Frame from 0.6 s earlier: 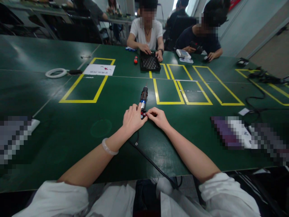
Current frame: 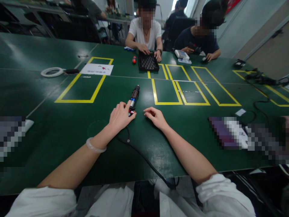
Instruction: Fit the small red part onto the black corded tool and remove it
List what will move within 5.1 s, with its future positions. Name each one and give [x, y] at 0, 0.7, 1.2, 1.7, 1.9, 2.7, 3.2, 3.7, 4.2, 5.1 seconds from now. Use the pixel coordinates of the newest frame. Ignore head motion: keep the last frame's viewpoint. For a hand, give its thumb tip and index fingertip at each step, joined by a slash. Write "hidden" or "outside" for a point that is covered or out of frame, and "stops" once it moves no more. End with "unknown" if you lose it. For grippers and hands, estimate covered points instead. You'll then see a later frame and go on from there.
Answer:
black corded electric screwdriver: [134, 101] [78, 94] [77, 94] [77, 93] [77, 93] [77, 93] [77, 93] [77, 93] [77, 93] [93, 94]
small red part: [134, 112] [80, 103] [78, 104] [97, 97] [106, 101] [142, 115] [143, 114] [142, 116] stops
left hand: [135, 113]/[130, 102] [82, 104]/[73, 100] [81, 105]/[73, 101] [98, 100]/[97, 97] [129, 108]/[130, 102] [142, 114]/[142, 115] [143, 117]/[142, 115] [143, 119]/[141, 116] [95, 100]/[79, 90] [102, 107]/[92, 98]
right hand: [146, 114]/[144, 112] [146, 114]/[144, 112] [146, 114]/[143, 111] [145, 115]/[143, 112] [145, 115]/[143, 113] [142, 118]/[143, 115] [143, 116]/[143, 115] [142, 118]/[142, 115] stops

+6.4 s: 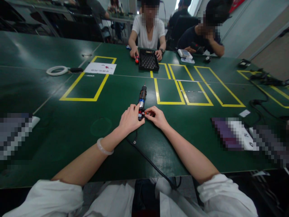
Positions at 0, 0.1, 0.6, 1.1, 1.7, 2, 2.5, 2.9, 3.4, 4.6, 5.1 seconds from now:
black corded electric screwdriver: [142, 102] [142, 102] [142, 102] [121, 97] [83, 93] stops
small red part: [146, 113] [146, 113] [144, 113] [119, 108] [82, 103] [83, 104] [101, 99] [143, 111] [146, 113] stops
left hand: [144, 118]/[140, 105] [144, 118]/[140, 105] [143, 114]/[139, 104] [122, 109]/[116, 99] [86, 103]/[77, 96] [86, 106]/[80, 101] [105, 102]/[103, 99] [145, 112]/[143, 109] [147, 113]/[144, 112] [146, 116]/[144, 112] [145, 117]/[144, 113]

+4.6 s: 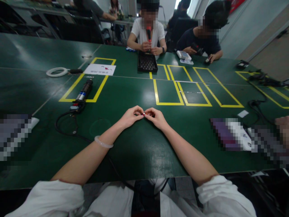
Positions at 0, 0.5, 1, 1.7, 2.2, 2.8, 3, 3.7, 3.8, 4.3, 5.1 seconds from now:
black corded electric screwdriver: [83, 95] [83, 95] [83, 95] [84, 95] [100, 96] [141, 102] [142, 103] [142, 102] [141, 102] [122, 98] [92, 93]
small red part: [144, 113] [145, 115] [145, 114] [144, 115] [143, 114] [146, 113] [147, 114] [145, 113] [145, 112] [121, 108] [93, 105]
left hand: [144, 116]/[143, 113] [144, 118]/[143, 114] [144, 117]/[143, 112] [87, 107]/[78, 103] [108, 108]/[99, 101] [142, 117]/[139, 105] [144, 118]/[141, 106] [146, 115]/[140, 104] [145, 114]/[140, 103] [124, 110]/[118, 100] [97, 106]/[88, 98]
right hand: [145, 116]/[145, 114] [145, 117]/[145, 115] [145, 116]/[145, 114] [145, 116]/[144, 114] [144, 115]/[144, 114] [147, 115]/[147, 114] [147, 115]/[147, 115] [148, 111]/[147, 112] [149, 111]/[148, 112] [148, 113]/[147, 112] [147, 113]/[146, 113]

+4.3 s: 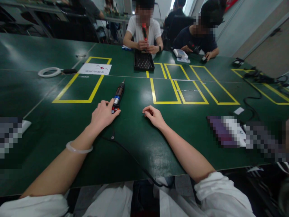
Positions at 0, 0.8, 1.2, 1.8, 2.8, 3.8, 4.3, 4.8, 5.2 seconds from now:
black corded electric screwdriver: [117, 98] [86, 94] [85, 94] [85, 95] [85, 95] [85, 95] [86, 94] [90, 95] [117, 99]
small red part: [117, 108] [88, 105] [87, 105] [123, 105] [142, 113] stops
left hand: [120, 110]/[114, 100] [92, 106]/[83, 98] [91, 106]/[85, 104] [122, 107]/[123, 105] [141, 115]/[142, 113] [142, 117]/[140, 113] [94, 106]/[84, 97] [98, 109]/[90, 102] [123, 113]/[117, 102]
right hand: [145, 113]/[143, 112] [144, 113]/[143, 113] [144, 113]/[143, 113] [144, 113]/[142, 113] [142, 117]/[143, 114] stops

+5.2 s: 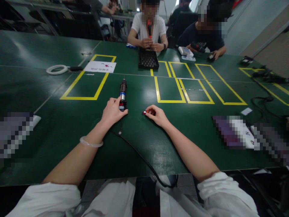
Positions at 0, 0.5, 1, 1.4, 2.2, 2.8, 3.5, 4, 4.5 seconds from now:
black corded electric screwdriver: [123, 96] [142, 101] [142, 101] [142, 100] [98, 93] [89, 92] stops
small red part: [145, 112] [147, 111] [146, 111] [144, 110] [96, 104] [88, 104] [99, 96] [144, 111] [145, 111]
left hand: [127, 110]/[122, 99] [144, 117]/[141, 103] [145, 115]/[141, 102] [144, 112]/[139, 101] [100, 104]/[92, 95] [92, 105]/[85, 101] [101, 99]/[99, 97] [145, 112]/[144, 109] [145, 109]/[145, 109]

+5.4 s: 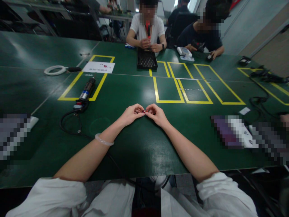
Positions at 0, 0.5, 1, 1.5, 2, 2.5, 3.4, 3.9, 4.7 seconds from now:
black corded electric screwdriver: [85, 94] [85, 94] [85, 94] [85, 94] [86, 94] [95, 94] [142, 101] stops
left hand: [145, 114]/[144, 111] [144, 115]/[143, 111] [144, 115]/[143, 110] [126, 109]/[125, 103] [89, 108]/[80, 99] [103, 108]/[94, 99] [144, 117]/[142, 105] [144, 117]/[141, 105] [146, 112]/[141, 102]

